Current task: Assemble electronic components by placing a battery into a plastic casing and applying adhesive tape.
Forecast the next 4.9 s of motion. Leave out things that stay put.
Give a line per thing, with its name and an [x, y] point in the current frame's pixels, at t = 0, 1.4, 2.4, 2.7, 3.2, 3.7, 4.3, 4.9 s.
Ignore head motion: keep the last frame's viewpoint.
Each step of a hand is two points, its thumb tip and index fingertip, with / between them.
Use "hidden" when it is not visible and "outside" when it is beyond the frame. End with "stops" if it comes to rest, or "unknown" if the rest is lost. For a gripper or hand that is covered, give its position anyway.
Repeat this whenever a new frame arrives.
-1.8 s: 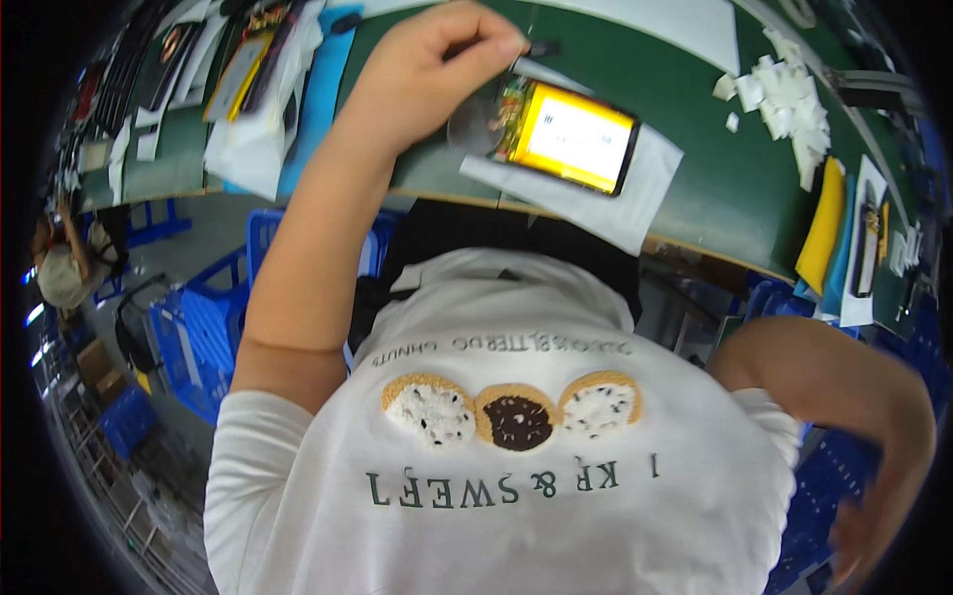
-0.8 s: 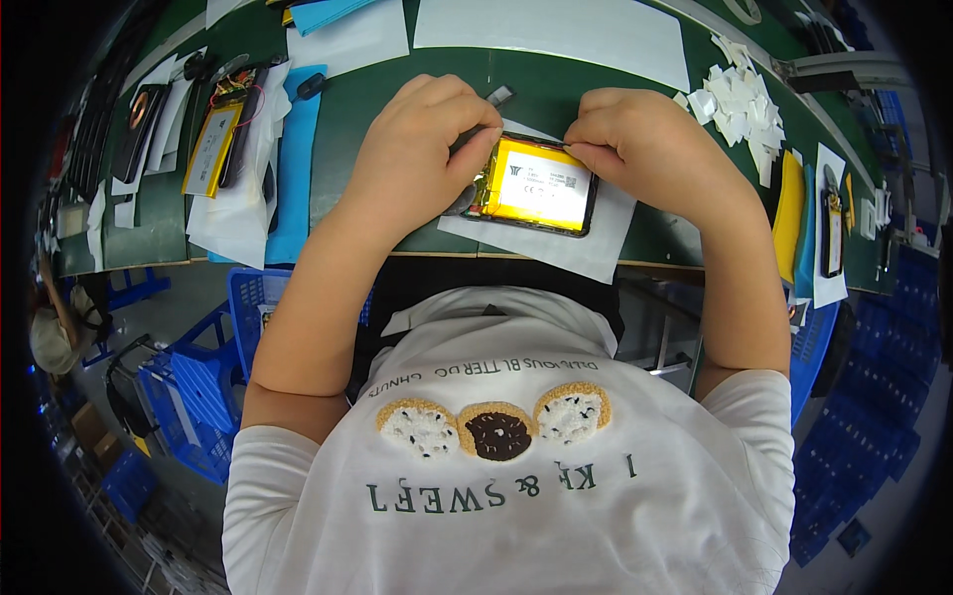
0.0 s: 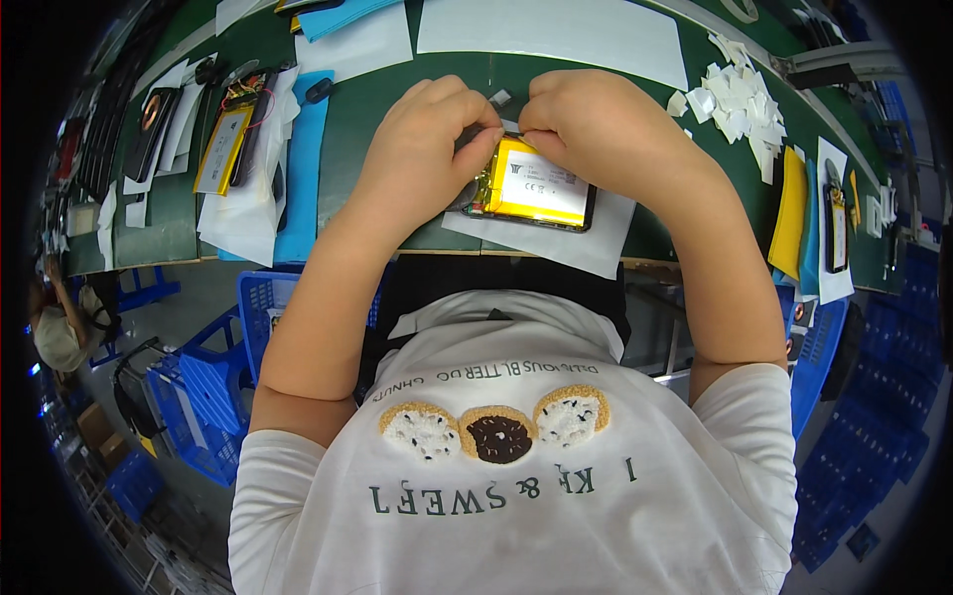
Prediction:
black casing with yellow battery fitted: [529, 183] [533, 181] [546, 181] stops
left hand: [495, 136]/[486, 129] [495, 140]/[487, 131] [494, 159]/[498, 142] [494, 160]/[503, 138] [491, 158]/[501, 137] [493, 159]/[507, 136] [520, 168]/[510, 133] [519, 174]/[508, 131]
right hand: [535, 136]/[539, 133] [539, 135]/[543, 134] [538, 131]/[538, 129] [531, 132]/[530, 128] [545, 131]/[547, 131] [544, 126]/[550, 129] [557, 133]/[564, 129] [582, 139]/[578, 125]

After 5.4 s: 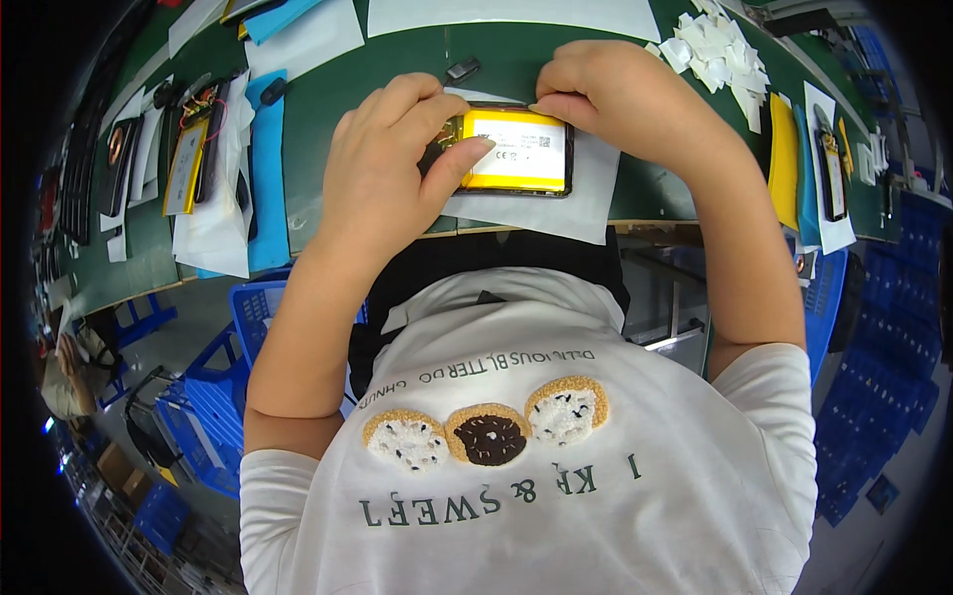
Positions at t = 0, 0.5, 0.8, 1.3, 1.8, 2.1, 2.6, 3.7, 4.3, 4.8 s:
black casing with yellow battery fitted: [506, 149] [496, 133] [520, 120] [811, 126] [835, 165] stops
white protective sheet: [543, 210] [494, 184] [525, 154] [798, 120] [826, 182] stops
yellow-edged silver battery: [186, 167] [186, 167] [186, 167] [186, 167] [177, 187] [167, 203] [146, 217] [525, 151] [509, 55] [519, 52]
black plastic casing with circuit board: [207, 149] [207, 149] [207, 149] [207, 149] [196, 169] [184, 181] [159, 178] [515, 138] [497, 160] [519, 147]
white protective sheet: [214, 207] [214, 207] [214, 207] [214, 207] [214, 207] [214, 207] [169, 174] [526, 238] stops
left hand: [480, 149]/[458, 110] [416, 99]/[435, 86] [413, 77]/[432, 71] [362, 152]/[364, 123] [214, 223]/[172, 187] [195, 222]/[158, 197] [149, 228]/[141, 206] [500, 193]/[502, 148] [460, 108]/[456, 60] [517, 208]/[525, 192]
right hand: [552, 104]/[554, 96] [524, 187]/[520, 85] [581, 164]/[583, 74] [814, 140]/[839, 124] [506, 241]/[526, 235] [496, 241]/[519, 234] [506, 273]/[528, 267] [565, 194]/[577, 124] [539, 83]/[548, 63] [547, 80]/[559, 66]

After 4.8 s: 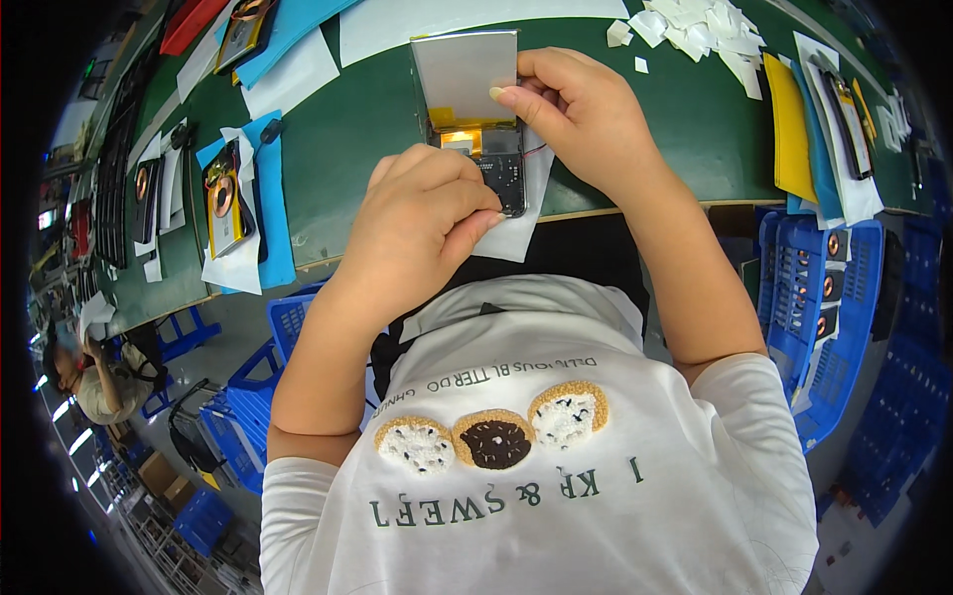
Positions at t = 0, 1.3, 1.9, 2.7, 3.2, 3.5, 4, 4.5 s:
yellow-edged silver battery: [468, 77] [446, 90] [443, 140] [459, 173] [484, 204] [479, 196] [493, 204] [486, 219]
black plastic casing with circuit board: [487, 164] [472, 167] [469, 206] [490, 194] stops
left hand: [486, 221]/[491, 206] [484, 234]/[490, 210] [476, 274]/[495, 245] unknown
right hand: [496, 98]/[511, 81] [483, 107]/[487, 86] [480, 146]/[496, 134] [532, 175]/[495, 161] [541, 197]/[504, 186] [530, 192]/[514, 184] [542, 203]/[515, 194] [542, 212]/[489, 202]

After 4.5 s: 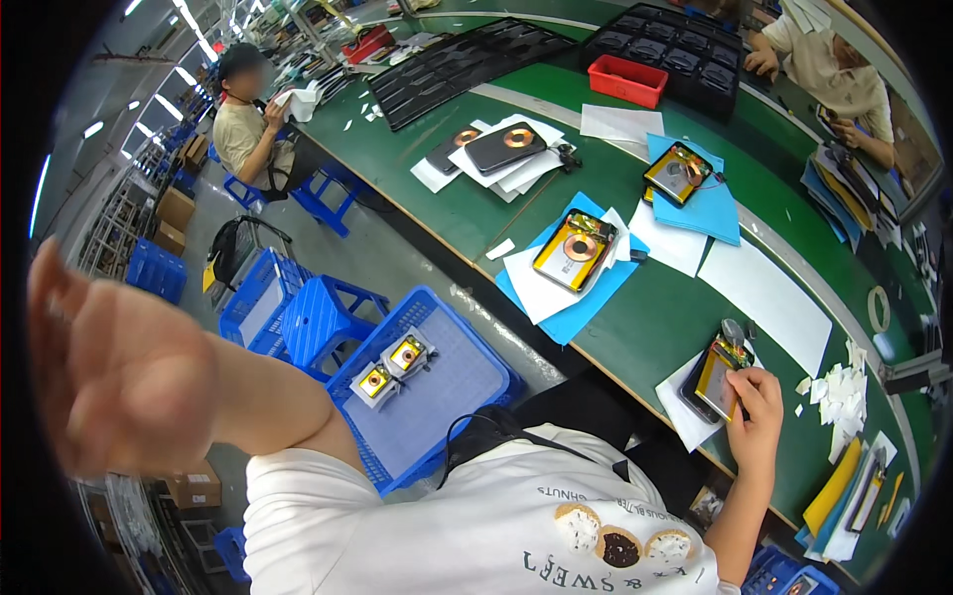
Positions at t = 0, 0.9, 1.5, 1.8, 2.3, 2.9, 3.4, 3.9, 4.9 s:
right hand: [736, 402]/[732, 376] [762, 380]/[763, 363] [725, 400]/[744, 407] [741, 419]/[759, 424] [743, 173]/[738, 167] [629, 133]/[623, 125] [521, 96]/[522, 92] [409, 110]/[416, 108] [352, 84]/[357, 84]

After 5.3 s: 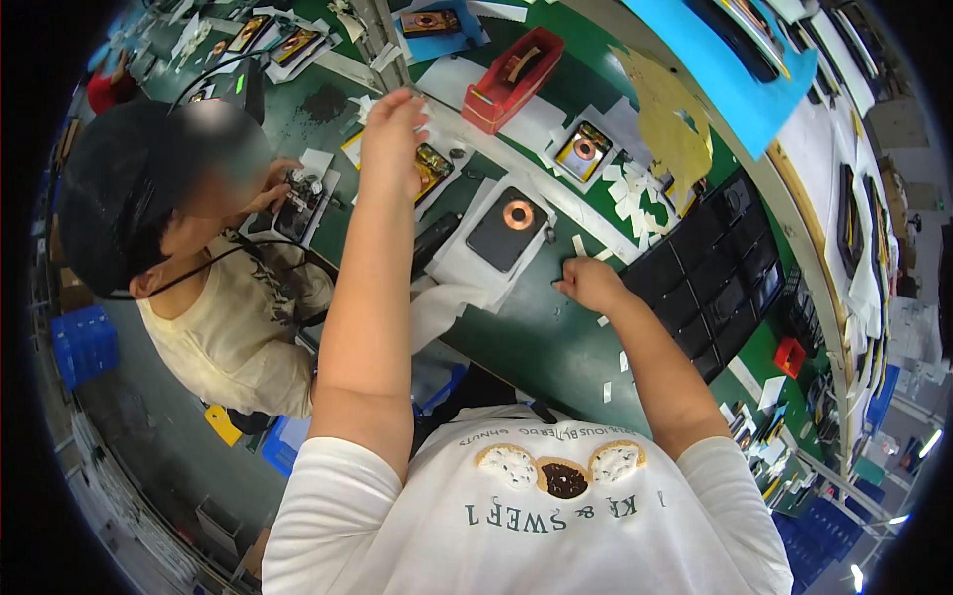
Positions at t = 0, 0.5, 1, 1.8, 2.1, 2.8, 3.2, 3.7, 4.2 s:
white sheet of adhesive tape pieces: hidden hidden hidden hidden hidden [669, 337] [760, 426] [758, 430] [781, 442]
left hand: [417, 103]/[411, 94] [342, 59]/[336, 55] [377, 69]/[386, 71] [381, 66]/[371, 63] [351, 74]/[346, 78] [635, 366]/[635, 361] [762, 440]/[774, 403] [756, 433]/[753, 424] [777, 447]/[774, 439]
right hand: [558, 291]/[572, 285] [564, 301]/[575, 293] [568, 304]/[581, 299] [568, 306]/[579, 298] [559, 305]/[573, 298] [671, 392]/[656, 373] [759, 438]/[754, 431] [758, 443]/[758, 431] [766, 461]/[779, 456]

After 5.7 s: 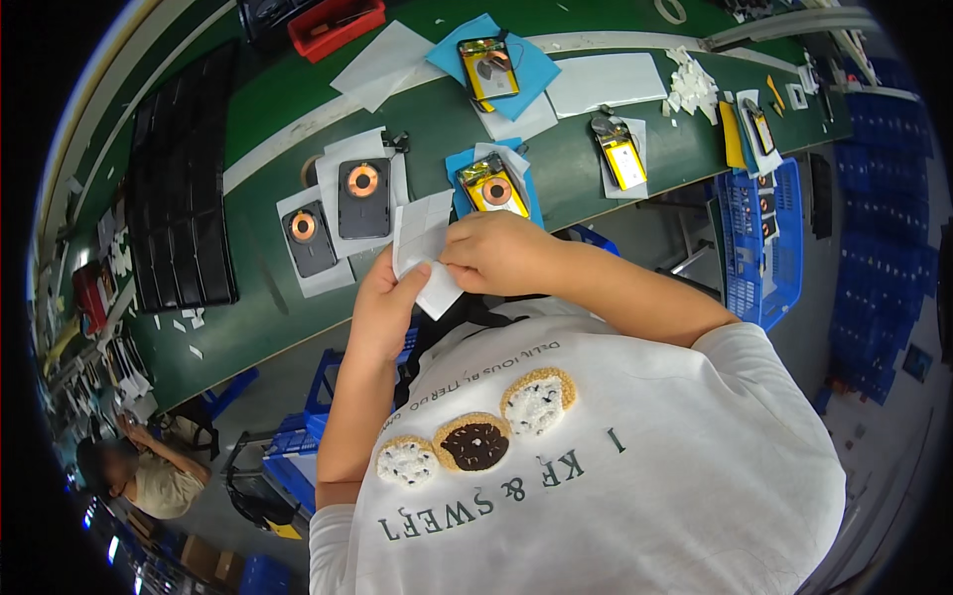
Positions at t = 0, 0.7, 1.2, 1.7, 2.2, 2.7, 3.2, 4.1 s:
white sheet of adhesive tape pieces: [429, 253] [591, 72] [631, 84] [638, 102] [633, 68] [637, 67] [618, 65] [657, 120]
small dark adhesive tape piece: hidden hidden hidden hidden hidden hidden [617, 68] [642, 140]
left hand: [426, 264]/[426, 236] [590, 91]/[580, 77] [626, 85]/[615, 57] [621, 98]/[603, 71] [620, 71]/[595, 53] [623, 73]/[607, 46] [608, 73]/[591, 50] [633, 148]/[628, 137]
right hand: [458, 275]/[453, 268] [619, 70]/[611, 69] [629, 85]/[625, 79] [637, 102]/[628, 97] [634, 65]/[625, 64] [623, 76]/[614, 69] [625, 73]/[618, 64] [659, 145]/[659, 134]

